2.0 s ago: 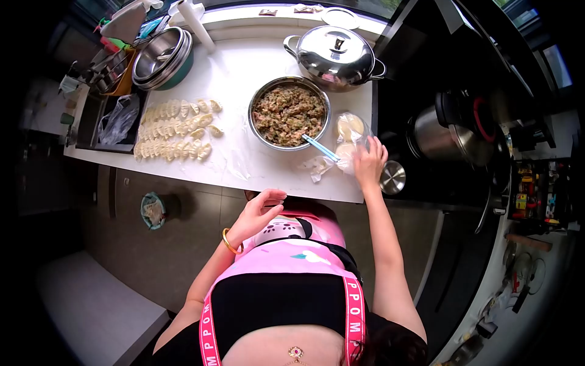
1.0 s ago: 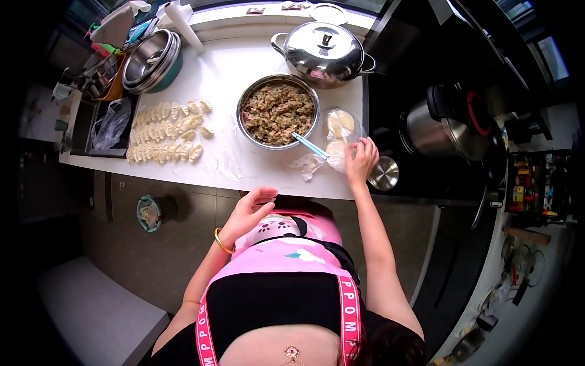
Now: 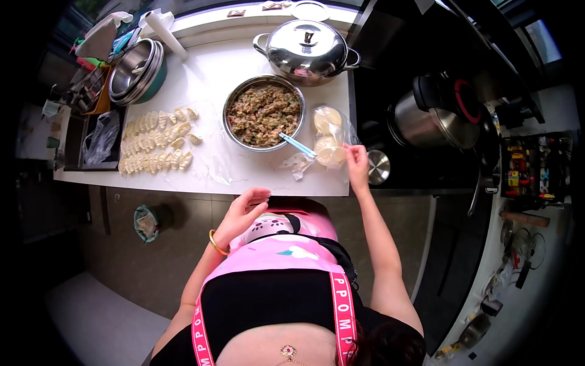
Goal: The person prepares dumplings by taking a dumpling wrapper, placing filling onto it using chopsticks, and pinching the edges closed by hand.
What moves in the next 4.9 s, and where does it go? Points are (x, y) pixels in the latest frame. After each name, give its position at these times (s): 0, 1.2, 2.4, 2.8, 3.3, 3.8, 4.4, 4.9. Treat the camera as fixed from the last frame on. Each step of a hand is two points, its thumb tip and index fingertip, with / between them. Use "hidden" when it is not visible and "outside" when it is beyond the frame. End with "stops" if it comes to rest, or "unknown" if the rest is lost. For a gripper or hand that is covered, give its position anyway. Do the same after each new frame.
round dumpling wrapper: (330, 151) (212, 137) (171, 151) (173, 150) (178, 147) (213, 119) (219, 110) (217, 114)
pair of light blue chopsticks: (298, 145) (298, 145) (282, 133) (284, 134) (283, 134) (297, 114) (239, 119) (244, 112)
left hand: (265, 206)/(268, 194) (177, 121)/(214, 105) (147, 142)/(171, 132) (147, 141)/(173, 132) (152, 136)/(179, 129) (181, 104)/(218, 98) (185, 103)/(217, 83) (184, 106)/(215, 87)
right hand: (348, 149)/(348, 149) (210, 171)/(214, 156) (281, 122)/(280, 126) (289, 124)/(287, 129) (292, 124)/(287, 129) (323, 100)/(310, 111) (246, 98)/(246, 109) (267, 88)/(261, 101)

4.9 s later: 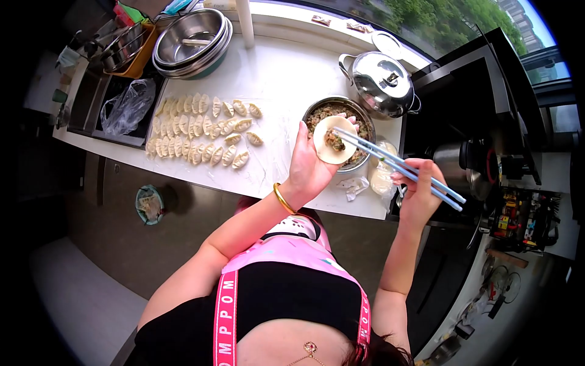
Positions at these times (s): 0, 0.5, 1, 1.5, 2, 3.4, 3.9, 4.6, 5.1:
round dumpling wrapper: (335, 140) (325, 134) (315, 128) (320, 125) (332, 130) (292, 143) (320, 136) (325, 134) (329, 132)
pair of light blue chopsticks: (399, 167) (396, 173) (383, 179) (364, 169) (363, 169) (373, 170) (402, 179) (380, 170) (383, 166)
right hand: (428, 161)/(409, 161) (428, 170)/(410, 174) (391, 171)/(382, 171) (369, 159)/(361, 159) (372, 163)/(364, 163) (383, 163)/(374, 164) (427, 185)/(410, 181) (408, 170)/(390, 169) (420, 174)/(401, 172)

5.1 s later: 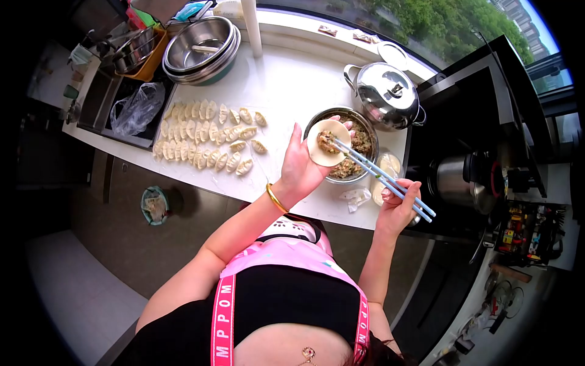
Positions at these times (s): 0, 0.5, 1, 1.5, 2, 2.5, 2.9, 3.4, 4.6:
round dumpling wrapper: (328, 143) (331, 145) (333, 147) (333, 153) (336, 153) (331, 149) (329, 147) (333, 149) (322, 150)
pair of light blue chopsticks: (382, 178) (369, 183) (395, 173) (381, 171) (393, 179) (399, 181) (366, 183) hidden (363, 205)
right hand: (419, 186)/(400, 184) (402, 184)/(384, 186) (423, 180)/(410, 179) (399, 177)/(393, 174) (410, 190)/(406, 185) (417, 190)/(412, 188) (360, 174)/(361, 175) (323, 182)/(336, 173) (339, 149)/(349, 149)

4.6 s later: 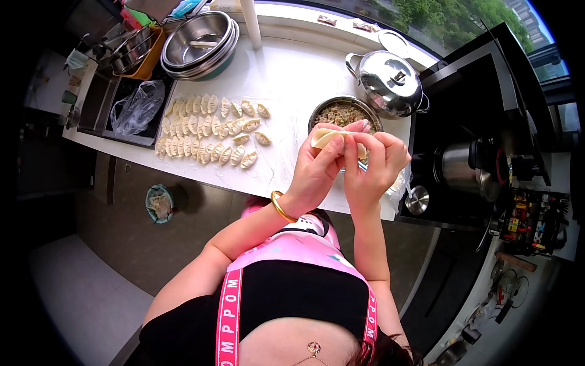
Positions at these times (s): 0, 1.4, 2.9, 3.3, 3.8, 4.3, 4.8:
round dumpling wrapper: (329, 138) (327, 144) (318, 147) (328, 148) (325, 149) (324, 155) (322, 155)
left hand: (337, 136)/(344, 130) (328, 141)/(327, 137) (312, 145)/(312, 134) (306, 155)/(307, 143) (305, 150)/(301, 148) stops
right hand: (347, 136)/(357, 136) (335, 140)/(340, 139) (323, 142)/(323, 140) (340, 141)/(336, 141) (337, 142)/(334, 142) (333, 148)/(331, 146) (332, 150)/(329, 148)

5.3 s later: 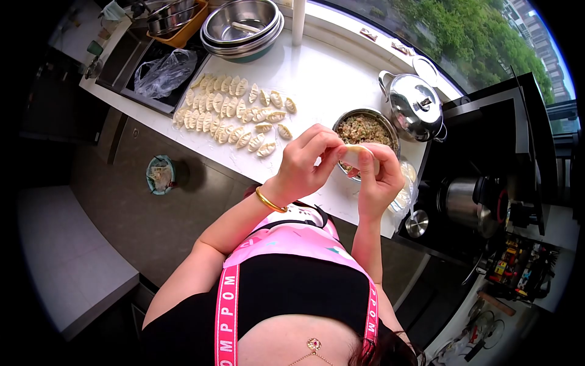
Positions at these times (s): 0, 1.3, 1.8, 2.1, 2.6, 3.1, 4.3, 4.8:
round dumpling wrapper: (354, 155) (349, 161) (345, 155) (338, 153) (332, 152) (328, 152) (347, 169) (348, 164)
left hand: (342, 147)/(340, 146) (346, 149)/(342, 146) (335, 142)/(332, 138) (330, 139)/(326, 136) (323, 142)/(319, 138) (329, 149)/(324, 142) (350, 166)/(346, 162) (343, 155)/(338, 150)
right hand: (363, 151)/(362, 148) (353, 157)/(358, 155) (352, 158)/(360, 149) (346, 155)/(353, 152) (343, 151)/(350, 151) (336, 150)/(345, 147) (354, 166)/(362, 163) (356, 170)/(363, 169)

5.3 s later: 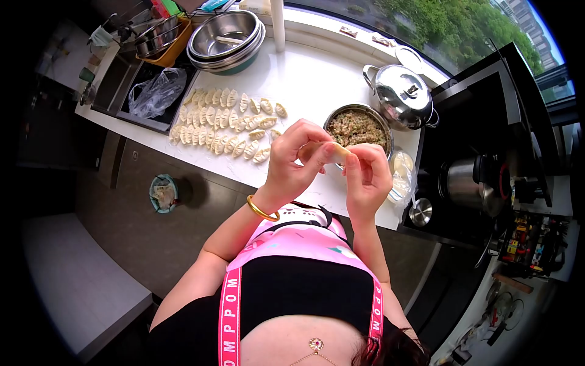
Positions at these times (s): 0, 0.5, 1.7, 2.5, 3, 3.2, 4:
round dumpling wrapper: (335, 153) (336, 150) (334, 149) (332, 146) (331, 144) (332, 143) (327, 139)
left hand: (332, 145)/(327, 142) (338, 150)/(336, 146) (328, 145)/(325, 139) (323, 143)/(320, 137) (321, 143)/(324, 137) (322, 142)/(321, 133) (315, 140)/(315, 119)
right hand: (346, 155)/(350, 155) (343, 150)/(347, 147) (334, 149)/(338, 141) (335, 146)/(339, 139) (329, 148)/(338, 139) (329, 146)/(334, 133) (323, 137)/(329, 132)

